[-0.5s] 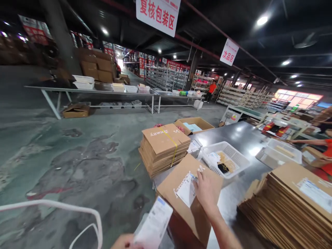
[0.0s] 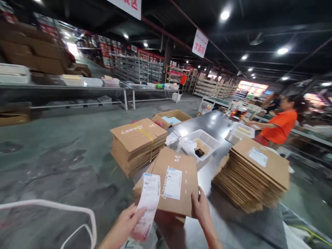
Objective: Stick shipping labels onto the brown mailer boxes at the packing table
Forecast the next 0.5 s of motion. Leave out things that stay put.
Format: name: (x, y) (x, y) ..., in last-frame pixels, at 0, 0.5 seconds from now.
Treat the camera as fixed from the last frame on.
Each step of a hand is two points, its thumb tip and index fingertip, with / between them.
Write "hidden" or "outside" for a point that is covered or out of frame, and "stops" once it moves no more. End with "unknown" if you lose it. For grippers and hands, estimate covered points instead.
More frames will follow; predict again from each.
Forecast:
stack of shipping labels: (146, 206) (177, 229)
flat brown mailer box: (175, 182) (226, 228)
white shipping label: (173, 183) (219, 225)
left hand: (148, 206)/(146, 215) (174, 238)/outside
right hand: (195, 192)/(198, 187) (221, 224)/(222, 206)

